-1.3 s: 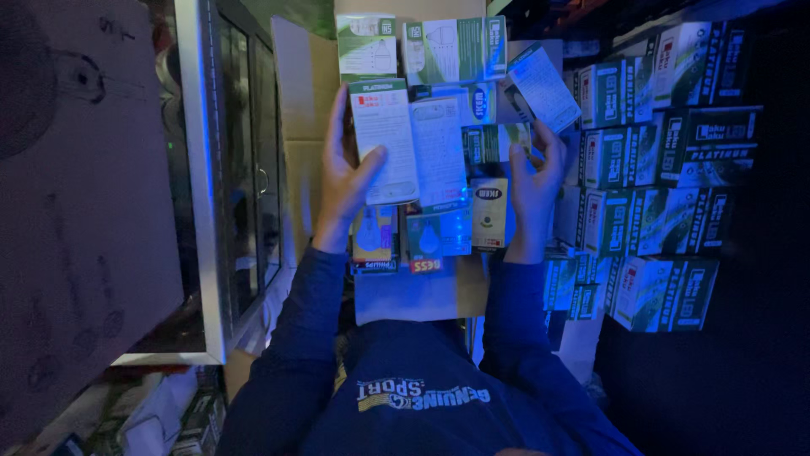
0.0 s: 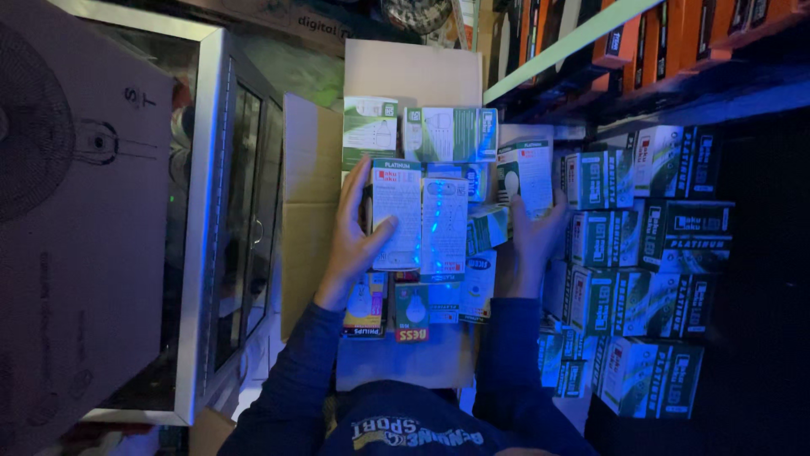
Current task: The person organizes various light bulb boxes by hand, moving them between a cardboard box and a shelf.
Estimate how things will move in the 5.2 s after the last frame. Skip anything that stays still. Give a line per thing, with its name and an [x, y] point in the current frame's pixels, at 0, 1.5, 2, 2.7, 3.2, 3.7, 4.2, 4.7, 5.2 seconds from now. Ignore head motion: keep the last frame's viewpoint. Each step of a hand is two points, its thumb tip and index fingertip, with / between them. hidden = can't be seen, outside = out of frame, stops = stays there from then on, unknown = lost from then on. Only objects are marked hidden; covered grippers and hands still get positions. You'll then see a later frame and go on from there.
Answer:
green and white Platinum bulb box: [396, 214] [397, 152] [403, 150] [383, 139] [377, 141] stops
green and white Platinum bulb box: [526, 176] [484, 174] [488, 182] [483, 179] [467, 180] stops
left hand: [394, 219]/[366, 160] [385, 176]/[355, 115] [394, 168]/[366, 114] [365, 156]/[350, 123] [375, 197]/[352, 155] [409, 245]/[373, 187] [414, 249]/[376, 193] stops
right hand: [516, 201]/[556, 191] [474, 207]/[505, 180] [484, 219]/[506, 189] [498, 233]/[523, 209] [517, 254]/[556, 240] [515, 257]/[554, 242] [496, 266]/[530, 245] [495, 263]/[511, 247] [502, 265]/[535, 242]

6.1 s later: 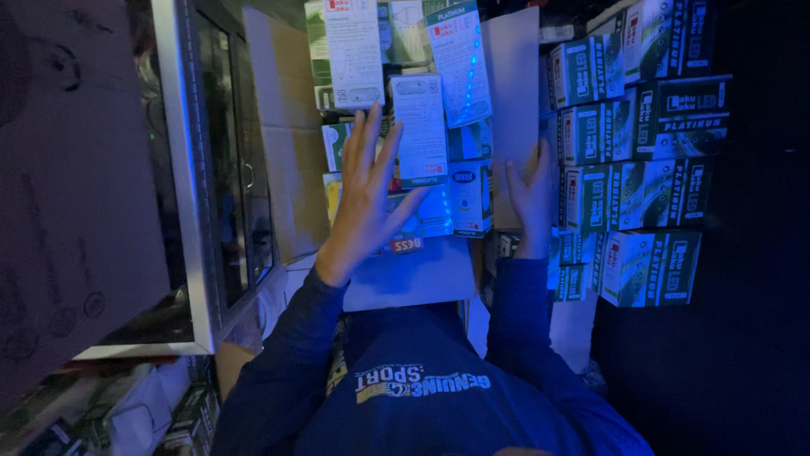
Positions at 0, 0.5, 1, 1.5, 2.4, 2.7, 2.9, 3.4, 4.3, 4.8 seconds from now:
green and white Platinum bulb box: [420, 130] [420, 130] [420, 130] [395, 132] [426, 139] [440, 185] [479, 213] [616, 256] [603, 254] [553, 224]
left hand: [424, 191]/[400, 122] [398, 202]/[365, 139] [381, 202]/[352, 144] [359, 202]/[364, 160] [375, 212]/[349, 153] [420, 245]/[394, 183] [457, 279]/[436, 215] [531, 293]/[547, 273] [519, 251]/[527, 224] [509, 239]/[510, 213]
right hand: [510, 163]/[544, 138] [495, 166]/[531, 141] [461, 171]/[504, 145] [368, 193]/[407, 145] [402, 212]/[446, 179] [394, 265]/[469, 230] [441, 275]/[510, 259] [578, 301]/[647, 298] [591, 301]/[647, 291] [552, 268]/[595, 257]

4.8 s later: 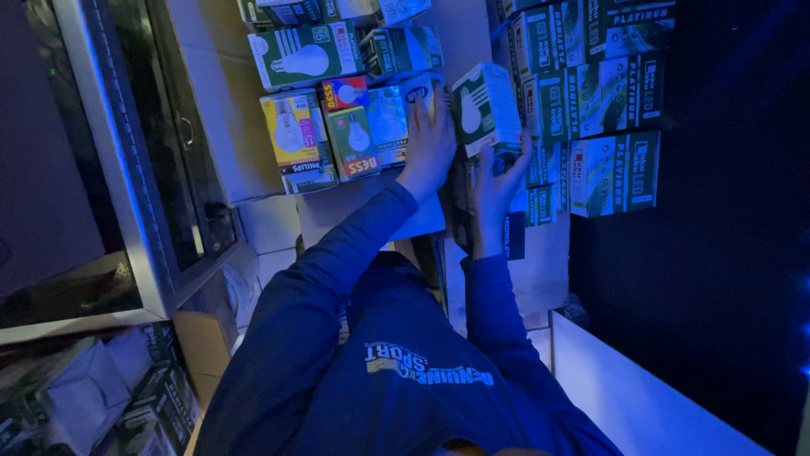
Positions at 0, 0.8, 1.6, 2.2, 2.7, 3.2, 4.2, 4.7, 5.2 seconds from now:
green and white Platinum bulb box: [487, 110] [467, 98] [589, 109] [555, 84] [495, 98] [480, 112] [494, 135] stops
IKEM bulb box: [424, 101] [423, 100] [535, 121] [516, 109] [473, 93] hidden hidden hidden [465, 97]
green and white LED bulb box: [402, 52] [402, 52] [402, 52] [402, 52] [402, 52] [402, 52] [406, 49] [430, 62] [533, 57]
left hand: [444, 131]/[441, 102] [448, 141]/[442, 102] [491, 141]/[505, 119] [470, 146]/[474, 130] [457, 151]/[464, 129] [452, 162]/[466, 121] [451, 174]/[453, 152] [450, 170]/[457, 149] [442, 165]/[460, 122]
right hand: [485, 147]/[526, 132] [459, 134]/[501, 111] [544, 156]/[622, 140] [528, 136]/[594, 98] [476, 125]/[514, 68] [483, 113]/[492, 78] [393, 72]/[368, 22] [432, 93]/[448, 30] [522, 97]/[575, 70]

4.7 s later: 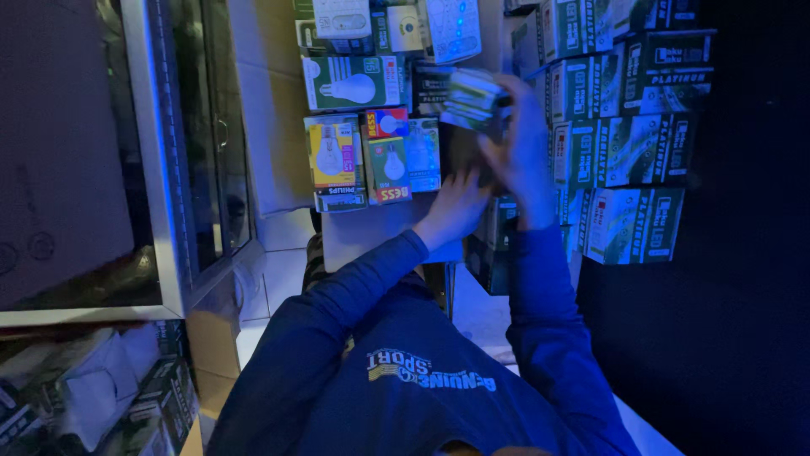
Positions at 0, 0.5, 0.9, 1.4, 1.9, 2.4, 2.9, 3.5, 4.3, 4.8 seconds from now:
green and white Platinum bulb box: [453, 30] [453, 30] [453, 30] [453, 30] [453, 30] [453, 30] [453, 30] [453, 30] [462, 15] [519, 125]
green and white LED bulb box: [476, 103] [576, 110] [569, 119] [505, 98] [497, 102] stops
left hand: [478, 204]/[487, 185] [473, 200]/[497, 162] [478, 201]/[491, 165] [477, 192]/[480, 163] [478, 198]/[483, 163] [477, 193]/[482, 145] [439, 187]/[445, 140] [334, 111]/[310, 53] [390, 115]/[366, 48] [482, 163]/[475, 89]
right hand: [478, 135]/[504, 80] [563, 147]/[618, 128] [551, 149]/[609, 129] [494, 119]/[532, 101] [482, 115]/[523, 93] [495, 141]/[494, 124] [454, 158]/[473, 126] [443, 126]/[483, 93] [444, 62]/[492, 29] [511, 158]/[566, 111]

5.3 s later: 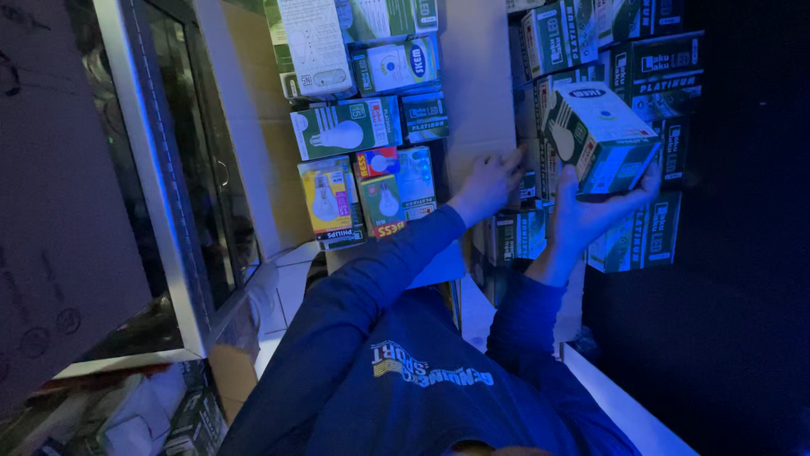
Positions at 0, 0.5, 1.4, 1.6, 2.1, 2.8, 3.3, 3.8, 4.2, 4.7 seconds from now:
green and white Platinum bulb box: [315, 47] [315, 47] [315, 47] [315, 47] [315, 47] [281, 46] [269, 89] [344, 94] [447, 112] [479, 87]
green and white Platinum bulb box: [600, 137] [531, 89] [503, 87] [495, 88] [494, 81] hidden hidden hidden hidden hidden
green and white LED bulb box: [347, 128] [347, 128] [347, 128] [347, 128] [347, 128] [347, 128] [333, 136] [424, 142] [535, 131] [504, 172]
left hand: [505, 189]/[519, 171] [470, 194]/[477, 172] [465, 200]/[475, 172] [468, 196]/[477, 173] [412, 152]/[402, 110] [292, 108]/[226, 60] [268, 149]/[236, 113] [325, 174]/[281, 100] [439, 181]/[404, 126] [485, 148]/[448, 105]
right hand: [569, 169]/[650, 161] [517, 115]/[576, 88] [485, 101]/[516, 83] [485, 97]/[510, 81] [468, 126]/[484, 83] [417, 156]/[436, 116] [359, 139]/[366, 112] [439, 173]/[472, 119] [542, 172]/[548, 157] [513, 190]/[484, 170]

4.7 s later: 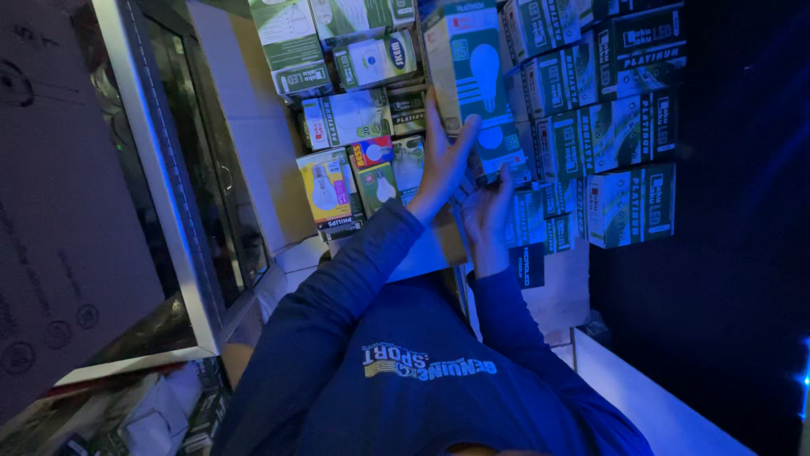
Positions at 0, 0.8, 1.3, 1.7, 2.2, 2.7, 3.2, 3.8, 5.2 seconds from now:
green and white Platinum bulb box: [467, 66] [449, 75] [449, 76] [451, 77] [450, 77] [455, 78] [460, 79] [460, 79] [528, 110]
green and white LED bulb box: [499, 149] [541, 97] [534, 101] [535, 104] [545, 93] [531, 90] [529, 93] [513, 98] hidden
left hand: [475, 120]/[437, 83] [463, 119]/[425, 88] [465, 121]/[425, 88] [466, 121]/[421, 90] [466, 123]/[420, 91] [469, 124]/[424, 92] [474, 127]/[425, 93] [475, 127]/[426, 95] [485, 116]/[446, 114]
right hand: [508, 164]/[479, 147] [522, 122]/[574, 100] [515, 114]/[568, 94] [512, 113]/[570, 79] [523, 106]/[578, 73] [511, 105]/[557, 60] [510, 108]/[556, 60] [500, 114]/[526, 83] [513, 142]/[560, 113]

